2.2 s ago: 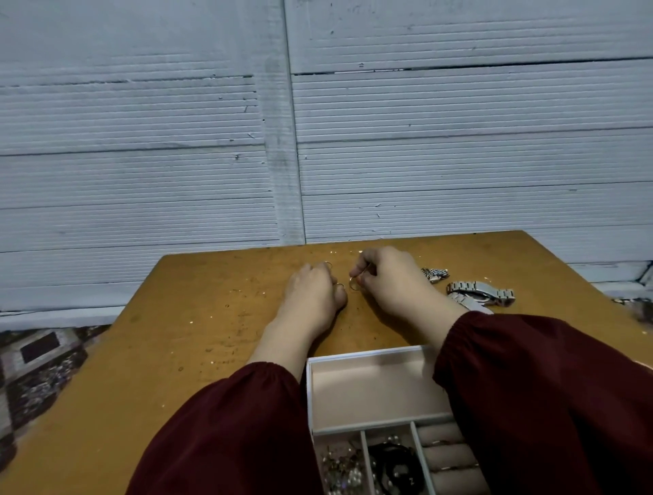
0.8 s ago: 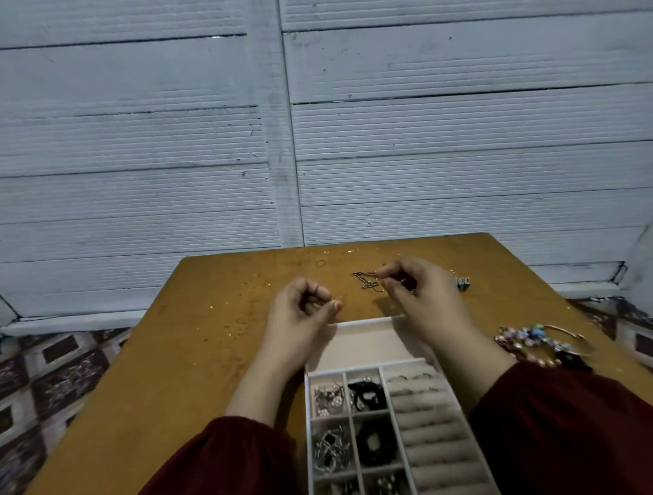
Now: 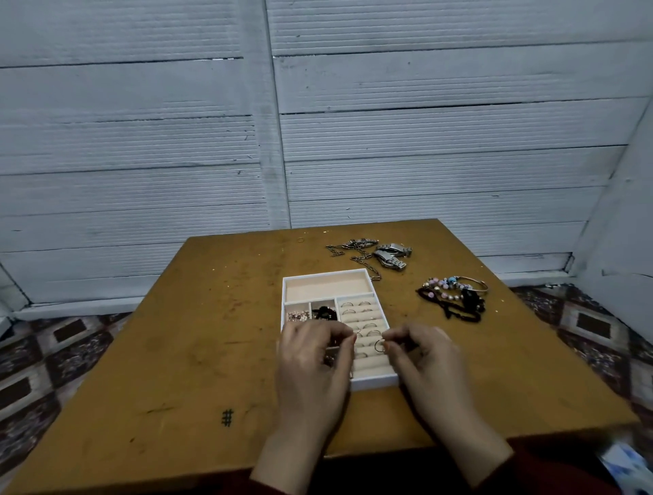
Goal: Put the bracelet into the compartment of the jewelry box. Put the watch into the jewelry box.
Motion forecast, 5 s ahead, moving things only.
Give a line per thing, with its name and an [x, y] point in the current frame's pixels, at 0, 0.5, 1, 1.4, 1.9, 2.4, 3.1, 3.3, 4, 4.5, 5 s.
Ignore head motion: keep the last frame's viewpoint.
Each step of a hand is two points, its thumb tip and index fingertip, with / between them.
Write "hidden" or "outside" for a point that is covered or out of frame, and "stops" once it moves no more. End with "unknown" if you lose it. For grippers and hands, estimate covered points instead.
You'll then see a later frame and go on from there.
thin gold ring: [353, 336] [357, 346] [353, 345] [351, 342] [362, 351] [365, 361] [366, 364] stops
left hand: [351, 336]/[351, 333] [353, 349]/[354, 346] [350, 346]/[349, 343] [348, 341]/[349, 339] [361, 351]/[358, 349] [366, 357]/[361, 356] [368, 352]/[369, 346] [365, 353]/[369, 349] [366, 353]/[369, 350] [354, 296]/[362, 295] [311, 241]/[318, 238]
right hand: [387, 344]/[382, 342] [385, 351]/[382, 350] [390, 354]/[378, 352] [399, 341]/[396, 317] [402, 342]/[402, 311] [403, 342]/[402, 315] [404, 343]/[402, 315] [404, 343]/[403, 315] [404, 342]/[404, 314] [396, 293]/[394, 280] [369, 241]/[367, 239]

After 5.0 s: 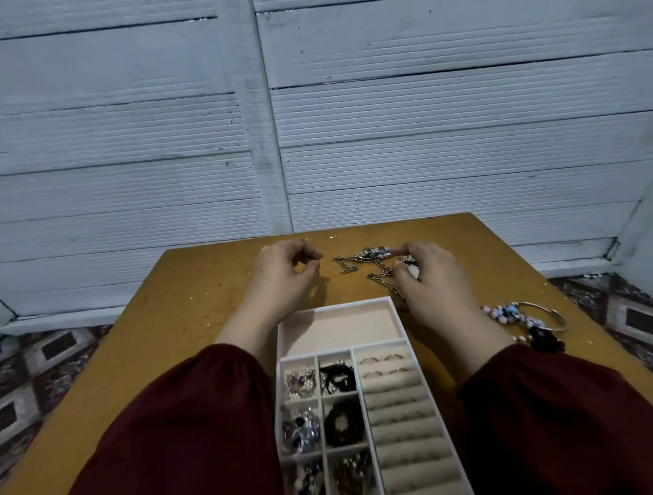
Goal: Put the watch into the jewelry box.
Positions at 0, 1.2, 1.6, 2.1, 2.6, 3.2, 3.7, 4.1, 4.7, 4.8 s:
thin gold ring: hidden hidden [325, 246] [325, 253] [326, 258] [328, 266] [308, 294] [297, 325] stops
silver watch with dark dial: [410, 269] [415, 272] [414, 275] [417, 274] [419, 275] [419, 272] [406, 266] [383, 287] [385, 300] [387, 304]
left hand: [314, 262]/[323, 257] [305, 247]/[302, 250] [321, 236]/[326, 244] [321, 245]/[326, 251] [321, 249]/[324, 254] [323, 263]/[331, 261] [303, 292]/[311, 287] [292, 322]/[298, 315] stops
right hand: [395, 261]/[389, 255] [409, 275]/[413, 261] [404, 281]/[412, 265] [413, 253]/[418, 257] [412, 264]/[420, 254] [407, 264]/[416, 258] [398, 269]/[410, 263] [386, 287]/[389, 281] [386, 296]/[389, 291] [387, 298]/[391, 291]

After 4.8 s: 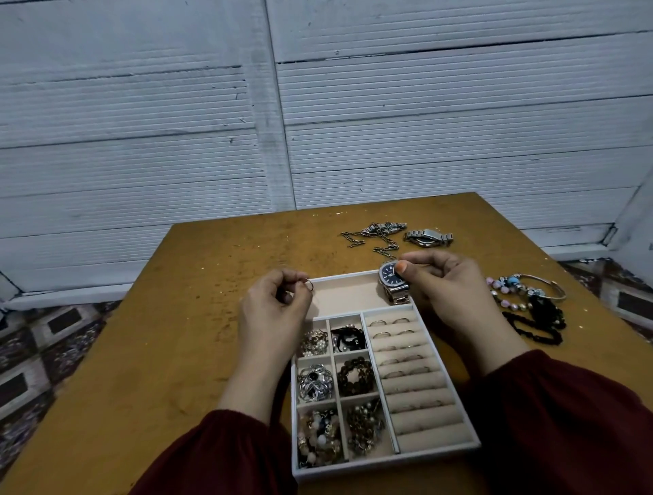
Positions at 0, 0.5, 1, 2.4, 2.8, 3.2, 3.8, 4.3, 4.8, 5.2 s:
thin gold ring: [308, 286] [308, 285] [308, 285] [316, 284] [316, 284] [317, 284] [317, 284] [318, 284] [322, 288] [349, 309]
left hand: [303, 284]/[311, 279] [304, 284]/[310, 277] [305, 281]/[312, 277] [315, 280]/[320, 276] [315, 281]/[318, 277] [315, 281]/[319, 275] [313, 281]/[319, 276] [314, 281]/[320, 277] [317, 284]/[326, 279] [340, 303]/[351, 293]
right hand: [396, 266]/[399, 261] [397, 272]/[398, 254] [394, 275]/[395, 265] [386, 269]/[380, 258] [388, 273]/[377, 265] [387, 275]/[381, 267] [392, 276]/[387, 263] [393, 271]/[389, 257] [414, 257]/[409, 249] [456, 337]/[441, 299]

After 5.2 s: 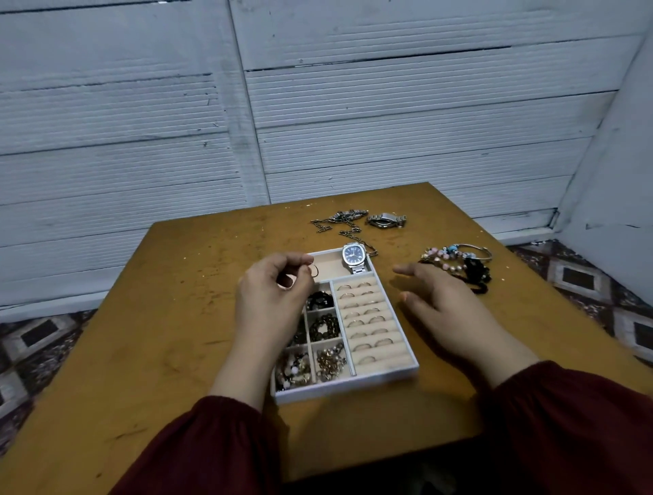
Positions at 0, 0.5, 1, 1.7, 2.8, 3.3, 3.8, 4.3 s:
thin gold ring: [312, 270] [376, 330] [393, 351] [394, 355] stops
left hand: [306, 268]/[314, 259] [370, 330]/[374, 317] [386, 354]/[383, 345] [396, 350]/[399, 342] [362, 325]/[378, 314] [421, 290]/[441, 285] [452, 243]/[462, 240] [442, 246]/[455, 247]
right hand: [403, 291]/[391, 263] [416, 335]/[400, 302] [414, 339]/[400, 304] [415, 339]/[399, 304] [414, 337]/[400, 302] [472, 308]/[475, 290] [499, 270]/[498, 260] [481, 266]/[482, 263]

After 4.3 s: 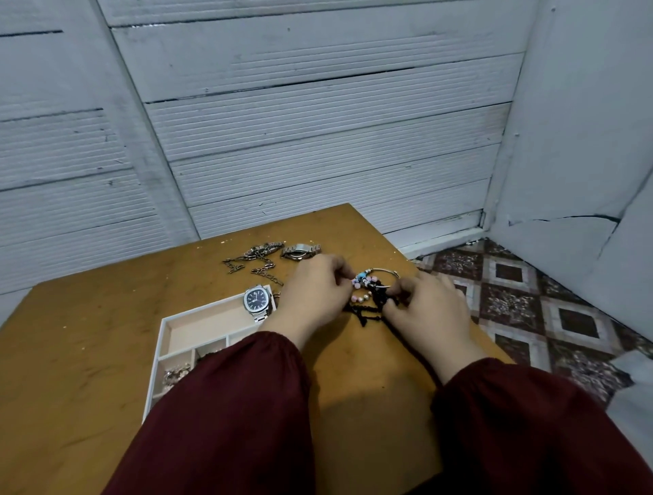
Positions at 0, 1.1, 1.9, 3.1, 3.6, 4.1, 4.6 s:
black beaded bracelet: [382, 296] [413, 277] [413, 280] [218, 307] [138, 366] [146, 407] [154, 403]
black cord bracelet: [364, 312] [376, 323] [370, 308] [82, 317] [37, 368] [40, 380] [51, 385]
left hand: [344, 280]/[355, 280] [374, 308]/[376, 301] [371, 276]/[369, 276] [62, 264]/[58, 265] [15, 341]/[5, 339] [21, 354]/[18, 354] [31, 363]/[31, 357]
right hand: [385, 295]/[388, 290] [425, 260]/[422, 254] [425, 261]/[421, 255] [226, 274]/[215, 268] [150, 333]/[130, 335] [155, 375]/[140, 378] [172, 367]/[149, 371]

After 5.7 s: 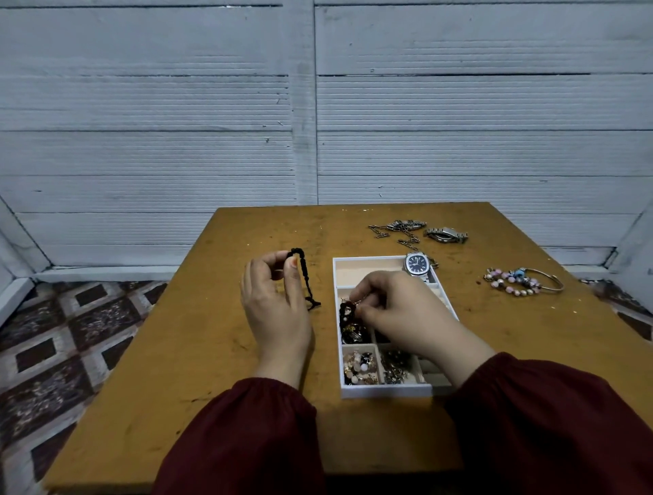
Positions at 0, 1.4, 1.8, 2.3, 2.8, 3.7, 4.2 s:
black cord bracelet: [302, 278] [305, 277] [310, 277] [363, 285] [418, 334] [404, 361] [404, 361]
left hand: [288, 258]/[287, 256] [292, 260]/[292, 257] [296, 256]/[297, 254] [346, 257]/[350, 256] [398, 297]/[405, 298] [400, 346]/[391, 352] [393, 356]/[397, 360]
right hand: [365, 305]/[352, 307] [355, 332]/[358, 322] [417, 290]/[414, 279] [471, 339]/[465, 304] stops

